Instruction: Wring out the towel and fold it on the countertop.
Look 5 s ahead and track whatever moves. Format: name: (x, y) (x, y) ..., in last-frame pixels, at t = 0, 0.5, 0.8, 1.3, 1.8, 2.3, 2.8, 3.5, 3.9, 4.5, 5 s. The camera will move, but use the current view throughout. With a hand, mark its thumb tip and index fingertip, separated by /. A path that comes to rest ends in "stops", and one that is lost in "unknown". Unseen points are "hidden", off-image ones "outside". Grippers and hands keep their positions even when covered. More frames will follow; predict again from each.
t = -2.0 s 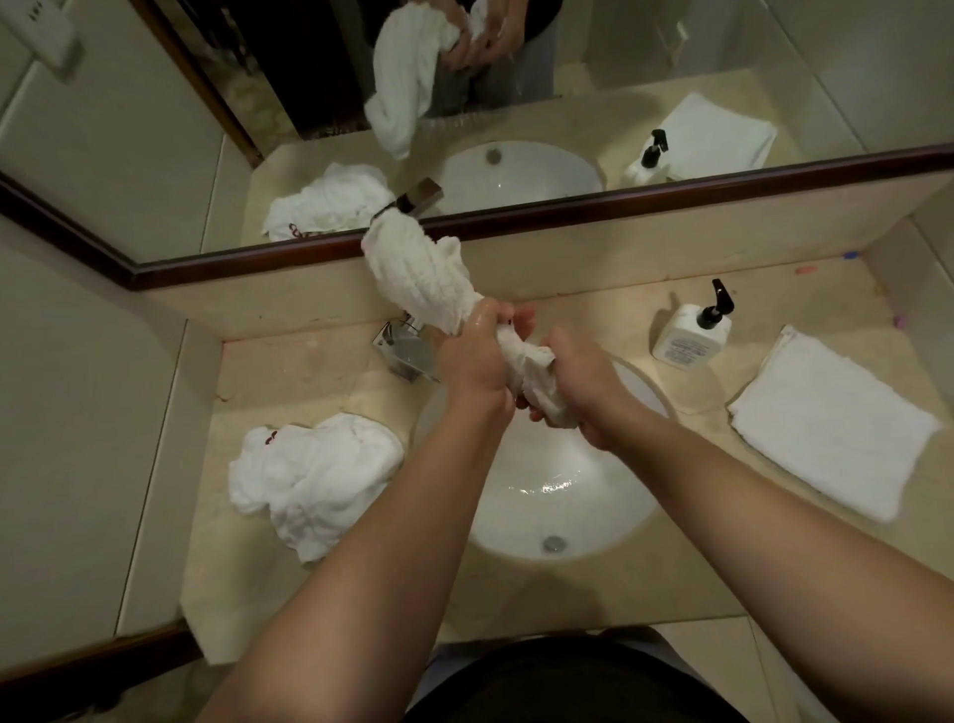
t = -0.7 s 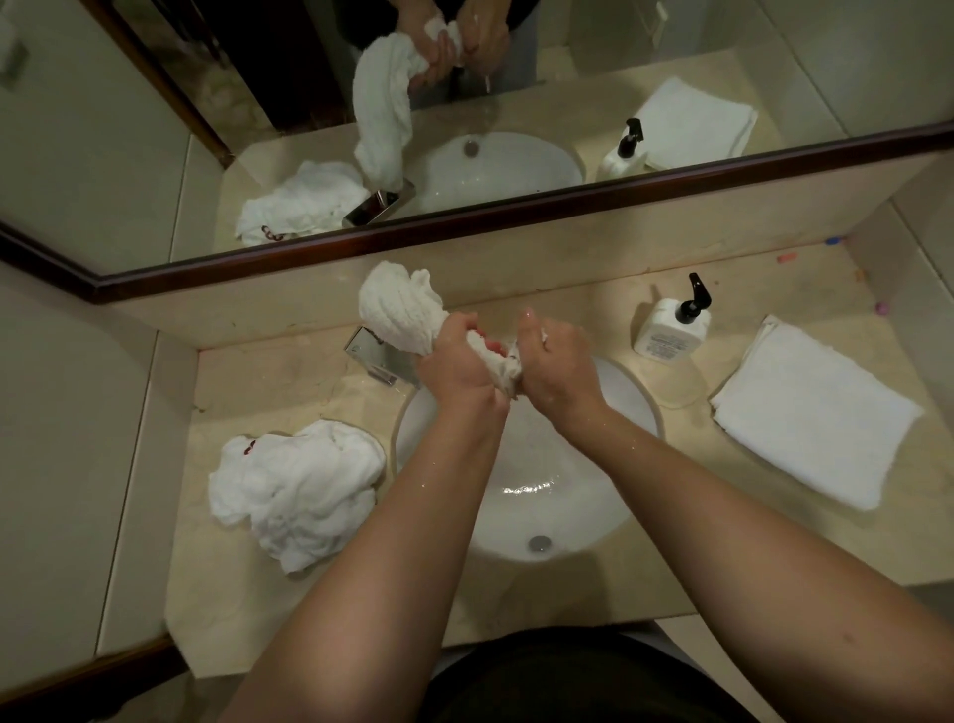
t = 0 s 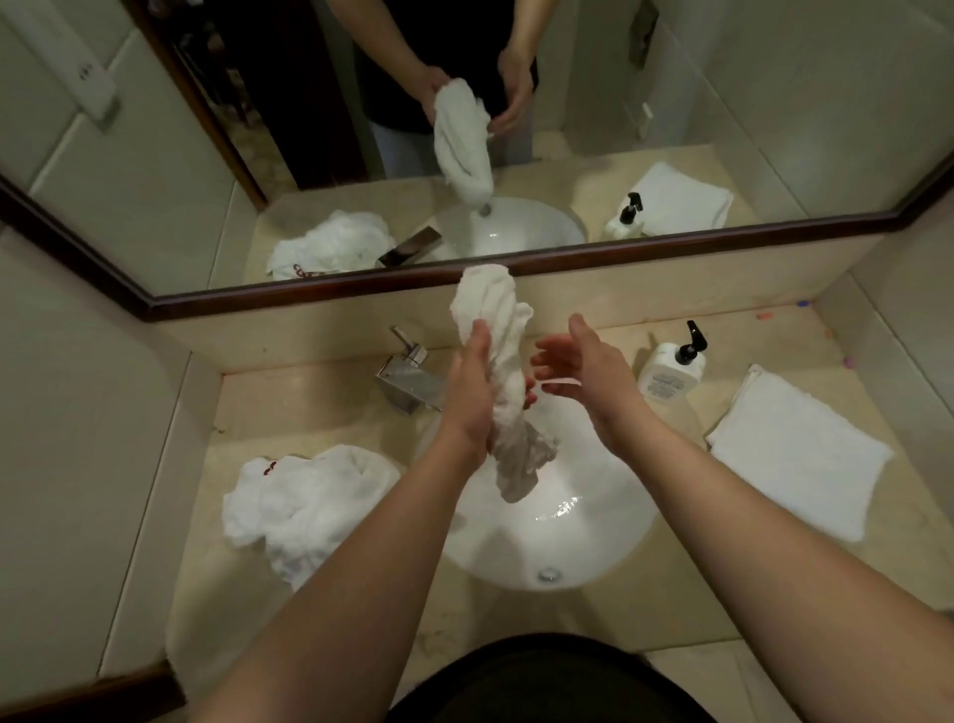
white towel: (502, 373) (542, 373) (618, 384) (808, 441) outside outside outside outside outside outside outside
left hand: (486, 319)/(522, 337) (538, 318)/(526, 332) (609, 342)/(610, 352) (840, 379)/(811, 378) outside outside outside outside outside outside outside
right hand: (569, 315)/(532, 349) (557, 338)/(562, 359) (654, 353)/(619, 364) (866, 410)/(865, 414) outside outside outside outside outside outside outside

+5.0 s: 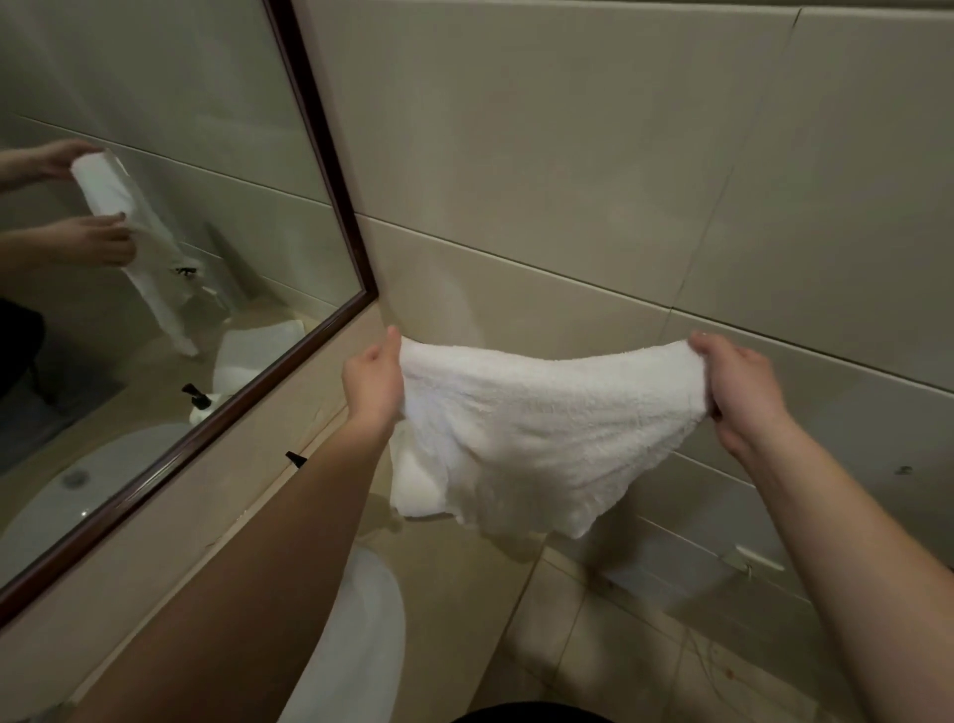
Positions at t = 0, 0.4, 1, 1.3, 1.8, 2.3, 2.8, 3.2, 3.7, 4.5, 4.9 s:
white towel: (537, 429) (530, 412) (523, 424) (531, 424) (512, 423) (504, 409) (498, 437) (484, 406) (484, 395) (496, 387) (485, 405)
left hand: (388, 330)/(403, 356) (388, 320)/(395, 348) (360, 326)/(367, 351) (373, 336)/(356, 329) (394, 363)/(380, 359) (386, 327)/(391, 349) (492, 334)/(495, 363) (472, 342)/(485, 343) (441, 328)/(464, 326) (413, 330)/(422, 339) (399, 353)/(401, 345)
right hand: (691, 337)/(692, 349) (674, 338)/(670, 345) (701, 334)/(706, 351) (704, 326)/(729, 335) (664, 356)/(671, 350) (638, 323)/(652, 341) (502, 331)/(513, 346) (500, 321)/(478, 339) (521, 394)/(522, 364) (532, 307)/(533, 310) (536, 321)/(536, 324)

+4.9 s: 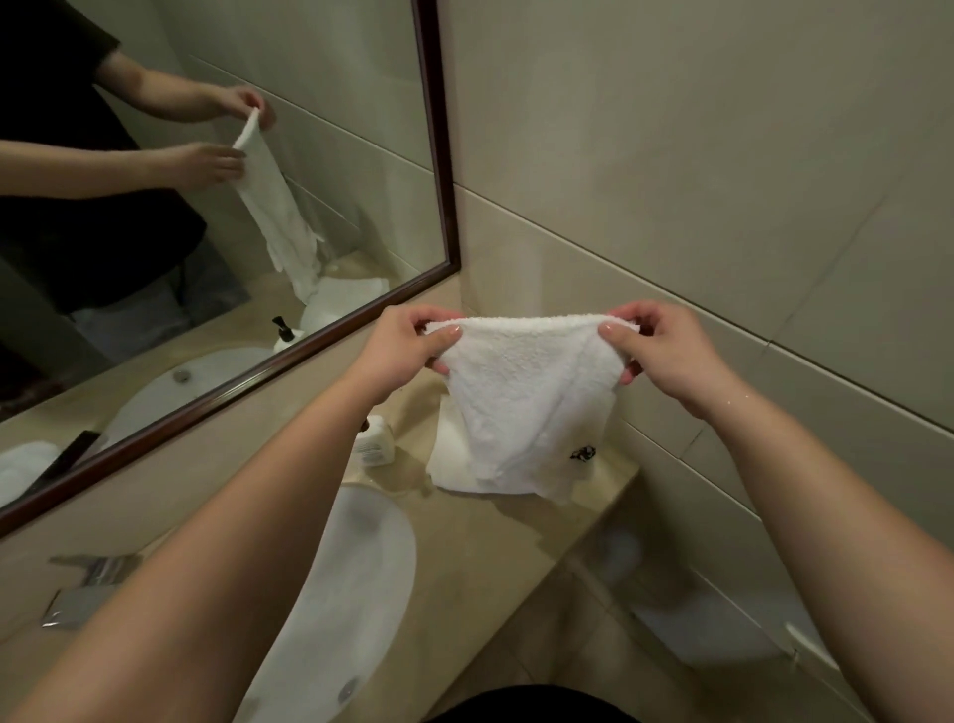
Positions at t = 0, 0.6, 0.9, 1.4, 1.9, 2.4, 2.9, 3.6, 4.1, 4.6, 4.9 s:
white towel: (529, 400) (468, 408) (447, 531) (442, 570) (471, 550) (480, 529) (480, 533) (477, 495) (492, 410) (494, 435) (495, 441)
left hand: (456, 328)/(461, 320) (393, 350)/(402, 342) (376, 501)/(384, 496) (365, 577)/(372, 575) (428, 491)/(421, 486) (437, 465)/(417, 453) (445, 488)/(435, 499) (437, 458)/(441, 465) (454, 379)/(456, 387) (459, 400)/(455, 404) (461, 408)/(437, 407)
right hand: (604, 326)/(604, 328) (557, 363)/(561, 362) (515, 534)/(517, 526) (494, 611)/(496, 614) (526, 504)/(524, 507) (518, 473)/(538, 465) (503, 497)/(511, 510) (511, 463)/(522, 476) (528, 386)/(534, 398) (529, 405)/(529, 412) (529, 413)/(549, 409)

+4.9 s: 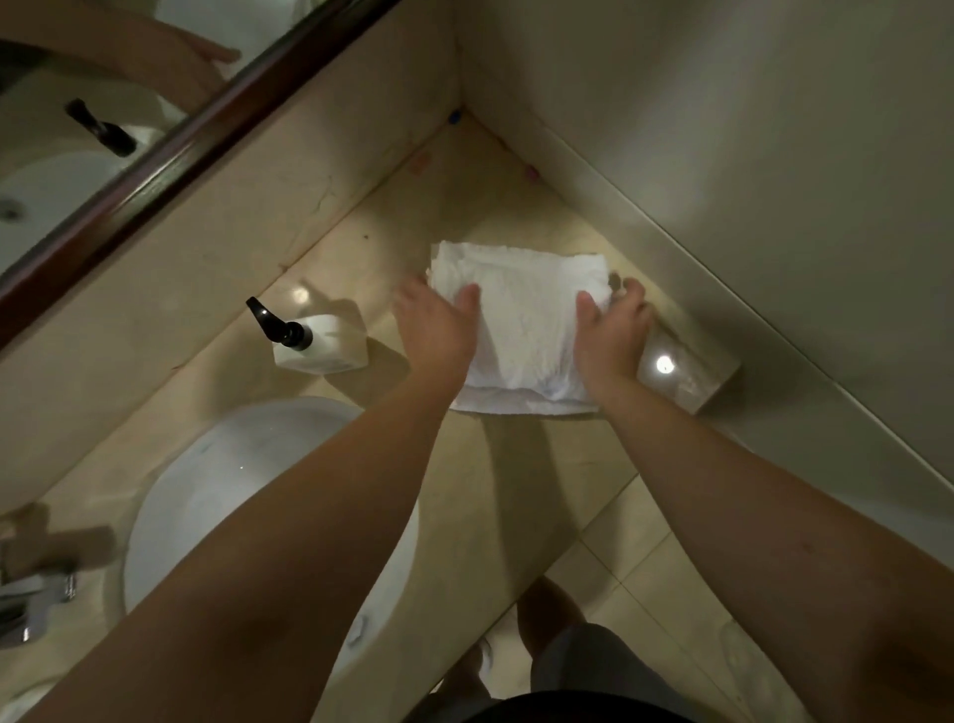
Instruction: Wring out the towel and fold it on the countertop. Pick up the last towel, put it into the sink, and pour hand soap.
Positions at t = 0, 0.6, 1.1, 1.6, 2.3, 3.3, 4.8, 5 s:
white towel with red logo: outside outside outside outside outside outside outside (122, 670)
left hand: (470, 285)/(428, 278) (504, 307)/(487, 265) (473, 388)/(448, 338) (225, 690)/(175, 620) outside outside outside outside
right hand: (586, 293)/(618, 280) (525, 314)/(549, 274) (506, 356)/(525, 302) (267, 688)/(265, 585) outside outside outside outside

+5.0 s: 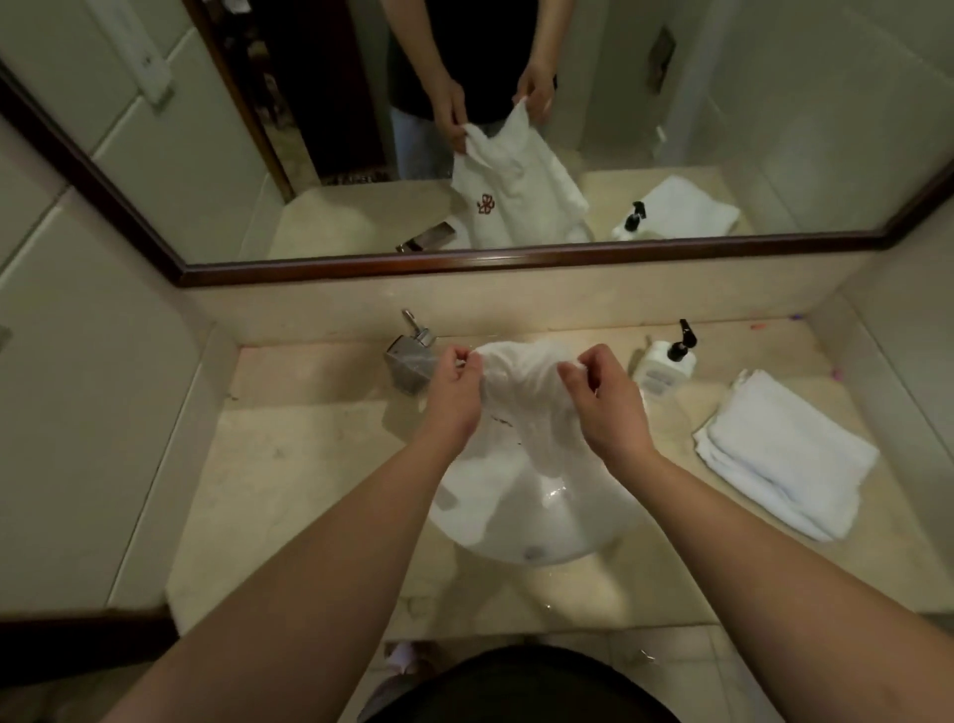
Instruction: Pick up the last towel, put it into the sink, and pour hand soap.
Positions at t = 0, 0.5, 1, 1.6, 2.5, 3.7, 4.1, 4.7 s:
white towel with red logo: (525, 425) (532, 445) stops
white soap bottle with black pump: (665, 367) (665, 367) (665, 367) (665, 367) (665, 367) (666, 381) (634, 409) (547, 452)
left hand: (475, 351)/(481, 364) (480, 381)/(481, 393) (480, 400)/(478, 409) (486, 396)/(484, 393) (599, 377)/(584, 363) (666, 377)/(653, 359) (634, 401)/(621, 387) (538, 432)/(529, 424)
right hand: (565, 362)/(578, 376) (580, 373)/(589, 384) (571, 387)/(580, 397) (572, 387)/(581, 385) (641, 395)/(667, 382) (677, 378)/(681, 364) (644, 404)/(650, 382) (550, 426)/(557, 372)

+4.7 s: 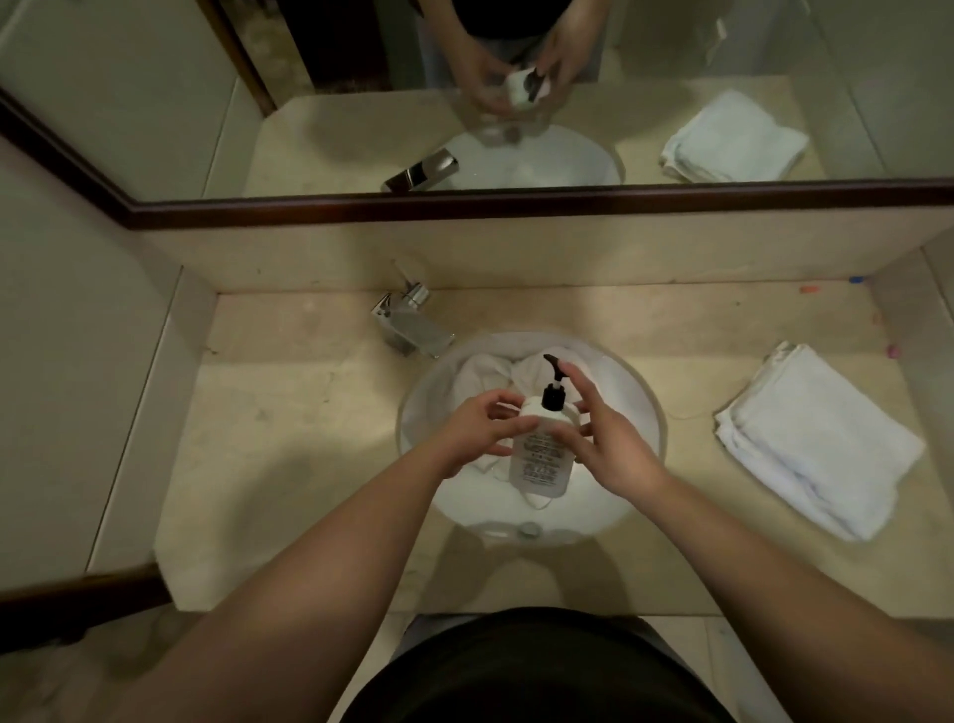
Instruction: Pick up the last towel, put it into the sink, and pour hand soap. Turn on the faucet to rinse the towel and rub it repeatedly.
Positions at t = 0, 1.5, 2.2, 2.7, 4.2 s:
white soap bottle with black pump: (544, 444) (663, 363) (689, 338) stops
left hand: (535, 421)/(527, 408) (663, 356)/(652, 333) (682, 340)/(676, 315) (673, 345)/(644, 319) (373, 386)/(360, 368)
right hand: (549, 420)/(561, 358) (678, 367)/(687, 343) (701, 346)/(715, 326) (715, 356)/(738, 358) (453, 306)/(478, 315)

